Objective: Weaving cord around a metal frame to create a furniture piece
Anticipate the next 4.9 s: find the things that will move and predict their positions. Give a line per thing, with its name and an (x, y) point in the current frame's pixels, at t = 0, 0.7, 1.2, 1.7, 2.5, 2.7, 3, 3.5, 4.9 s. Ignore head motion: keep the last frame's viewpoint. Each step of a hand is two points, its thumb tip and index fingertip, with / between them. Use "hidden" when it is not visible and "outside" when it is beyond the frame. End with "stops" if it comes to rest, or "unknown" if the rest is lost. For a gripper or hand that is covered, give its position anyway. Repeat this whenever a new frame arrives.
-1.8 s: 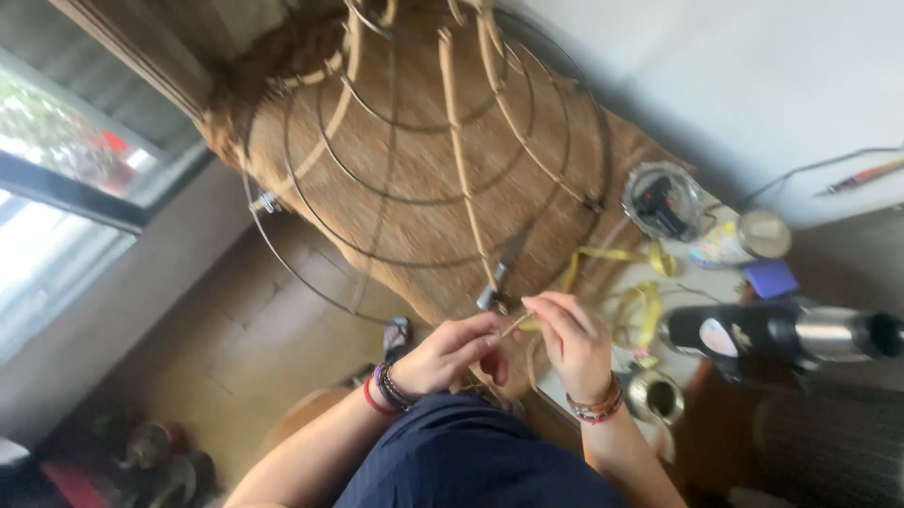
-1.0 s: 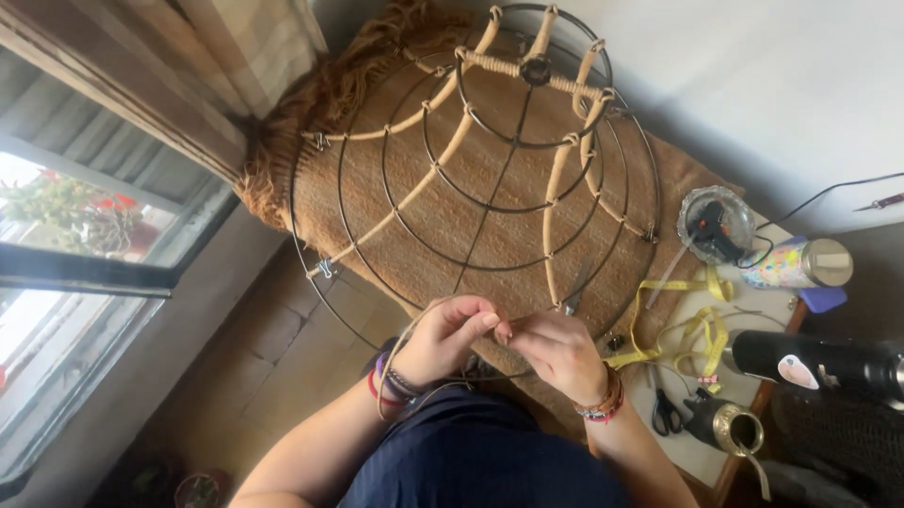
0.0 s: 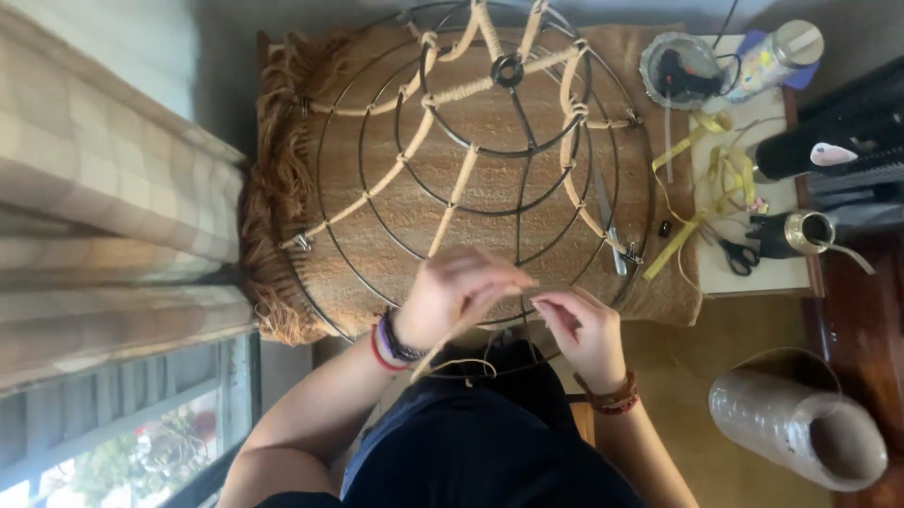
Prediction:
loose length of tan cord: (445, 343) (496, 172) (465, 147) (481, 148) (494, 144) (489, 154) (520, 165) (518, 163) (541, 143)
left hand: (515, 283)/(527, 285) (535, 61)/(523, 65) (516, 76)/(512, 76) (508, 73)/(502, 78) (516, 69)/(516, 69) (520, 67)/(520, 65) (533, 75)/(535, 76) (527, 72)/(530, 72) (525, 68)/(530, 68)
right hand: (543, 303)/(537, 302) (562, 158)/(543, 124) (536, 119)/(518, 94) (536, 133)/(527, 105) (533, 126)/(526, 107) (528, 120)/(523, 99) (539, 133)/(529, 108) (541, 139)/(532, 116) (600, 114)/(593, 103)

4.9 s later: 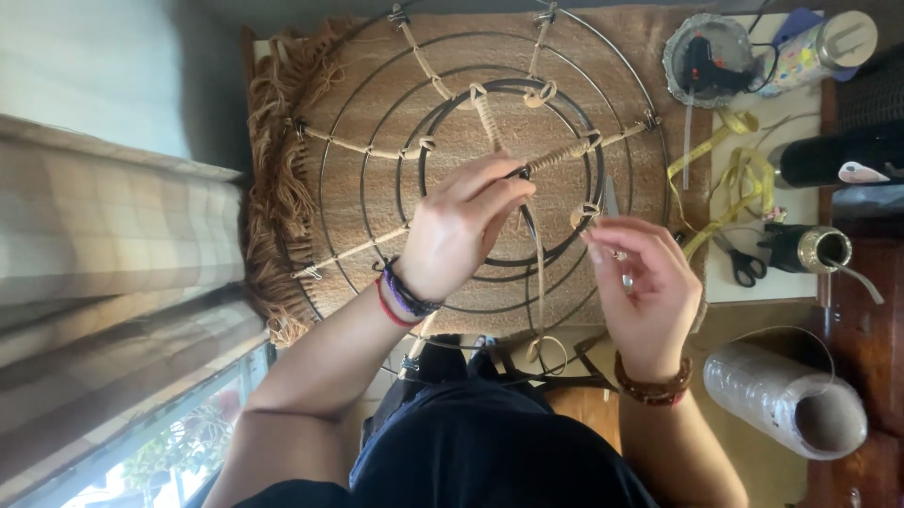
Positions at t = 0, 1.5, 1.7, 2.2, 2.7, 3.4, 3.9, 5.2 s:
loose length of tan cord: (540, 275) (538, 276) (532, 283) (529, 287) (535, 235) (484, 294) (491, 303) (469, 303)
left hand: (526, 193)/(532, 191) (531, 196)/(536, 195) (526, 202)/(532, 203) (526, 203)/(533, 199) (535, 201)/(534, 199) (516, 197)/(523, 199) (519, 228)/(521, 236) (471, 231)/(472, 233)
right hand: (602, 244)/(596, 229) (533, 226)/(517, 201) (536, 225)/(523, 204) (537, 216)/(528, 210) (537, 216)/(523, 207) (535, 220)/(527, 205) (532, 232)/(528, 205) (538, 230)/(534, 206)

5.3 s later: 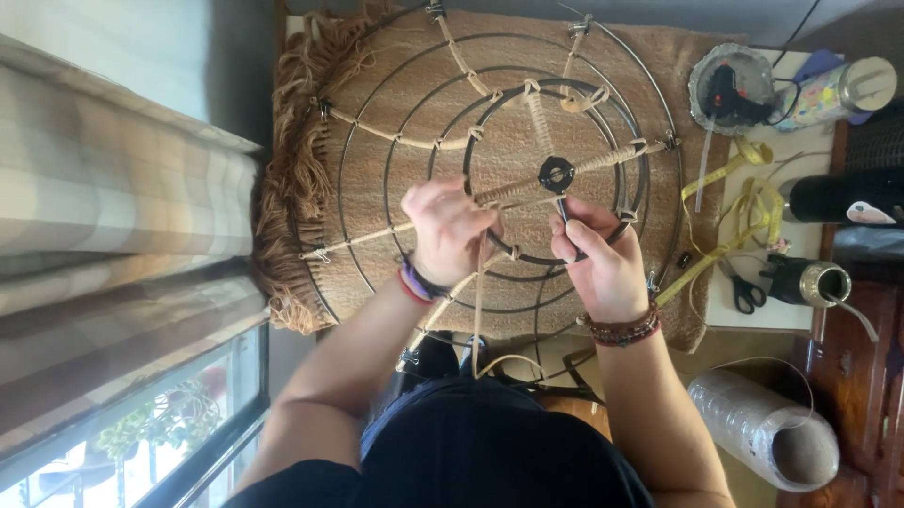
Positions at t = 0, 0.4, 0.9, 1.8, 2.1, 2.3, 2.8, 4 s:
loose length of tan cord: (479, 296) (516, 217) (466, 262) (486, 317) (486, 320) (374, 252) (381, 229) (403, 215)
left hand: (503, 218)/(493, 212) (492, 224)/(494, 235) (434, 287)/(422, 261) (483, 238)/(521, 234) (525, 223)/(542, 224) (524, 203)/(532, 211) (529, 192)/(529, 187) (561, 192)/(560, 197)

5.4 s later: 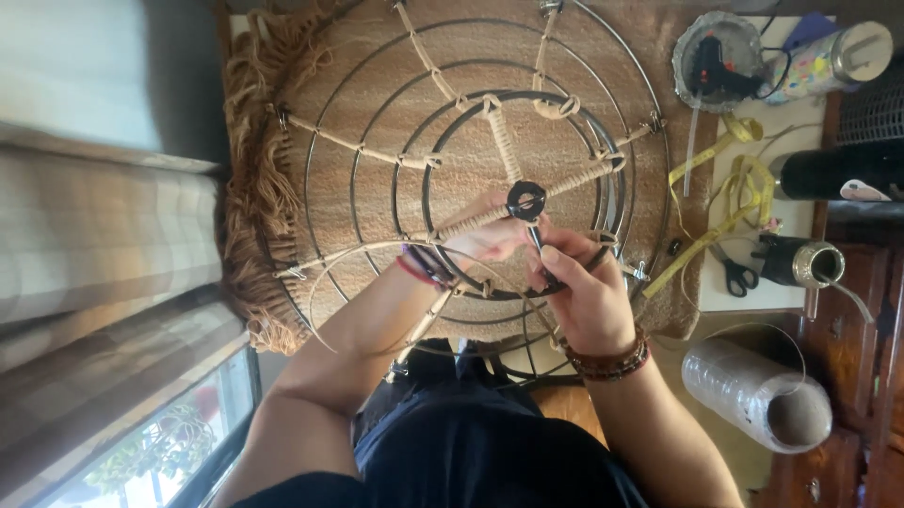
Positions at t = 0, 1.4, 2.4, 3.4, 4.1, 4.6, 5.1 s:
loose length of tan cord: (353, 251) (506, 291) (504, 339) (622, 329) (569, 441) (595, 438) (610, 276)
left hand: (548, 225)/(536, 221) (422, 260)/(473, 232) (523, 269)/(541, 239) (466, 263)/(536, 241) (498, 280)/(529, 253) (487, 275)/(522, 248) (463, 251)/(520, 234)
right hand: (544, 258)/(537, 249) (549, 261)/(544, 237) (541, 255)/(542, 249) (717, 345)/(705, 364) (557, 273)/(538, 264) (501, 226)/(500, 226) (520, 216)/(511, 206)

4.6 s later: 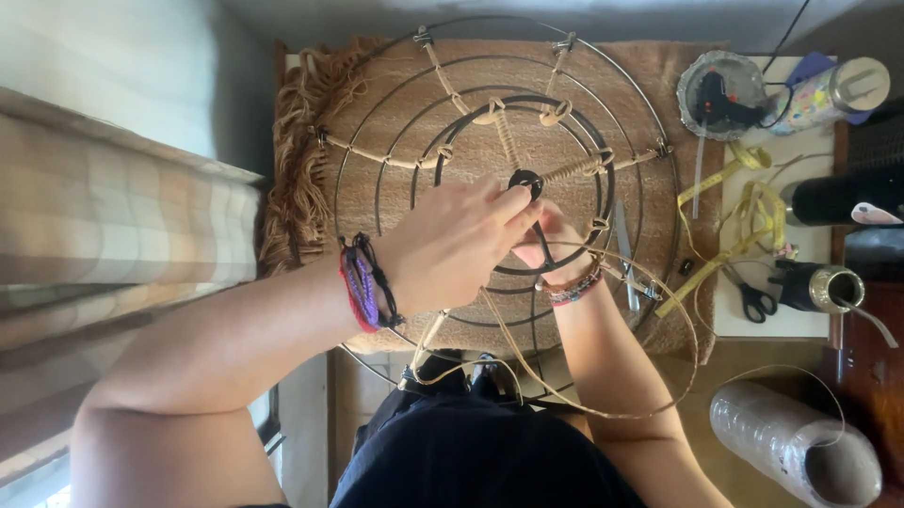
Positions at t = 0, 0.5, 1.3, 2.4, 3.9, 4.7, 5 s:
loose length of tan cord: (593, 412) (604, 253) (619, 369) (600, 190) (607, 216) (628, 341) (578, 269)
left hand: (489, 237)/(521, 218) (470, 219)/(521, 208) (537, 213)/(529, 202) (539, 186)/(542, 179) (549, 214)/(531, 221) (533, 229)/(536, 250) (513, 241)/(509, 248)
right hand: (510, 224)/(510, 225) (526, 207)/(517, 198) (543, 204)/(531, 204) (574, 193)/(553, 183) (694, 214)/(690, 224) (721, 247)/(700, 240) (637, 242)/(617, 253)

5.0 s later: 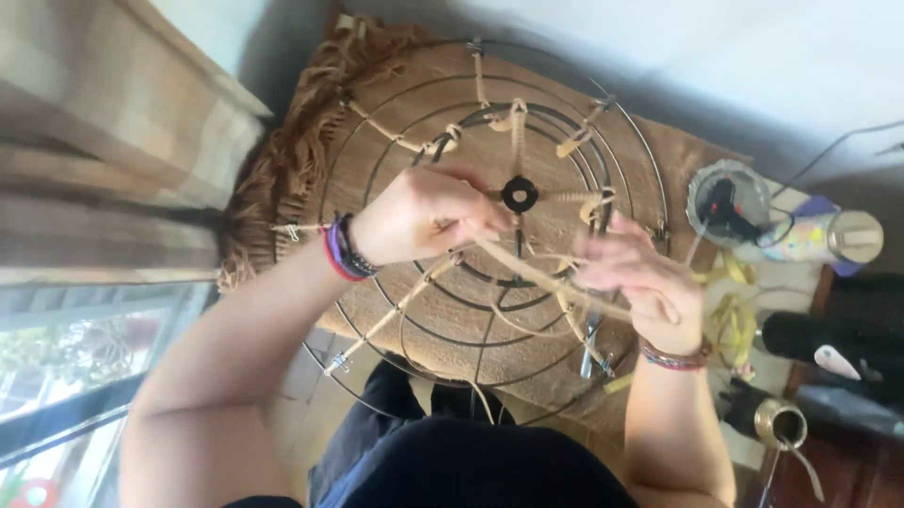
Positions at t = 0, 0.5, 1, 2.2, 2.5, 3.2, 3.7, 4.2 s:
loose length of tan cord: (551, 286) (535, 266) (557, 321) (459, 330) (688, 288) (489, 337) (492, 381) (532, 400)
left hand: (496, 231)/(490, 239) (485, 230)/(490, 237) (493, 208)/(499, 236) (460, 218)/(469, 238) (586, 179)/(604, 202) (474, 250)/(470, 255) (478, 251)/(476, 253) (476, 245)/(501, 262)
right hand: (617, 283)/(594, 287) (588, 271)/(583, 282) (514, 252)/(533, 269) (525, 237)/(524, 233) (538, 251)/(539, 251) (524, 241)/(523, 232) (632, 286)/(612, 283) (528, 250)/(513, 255)

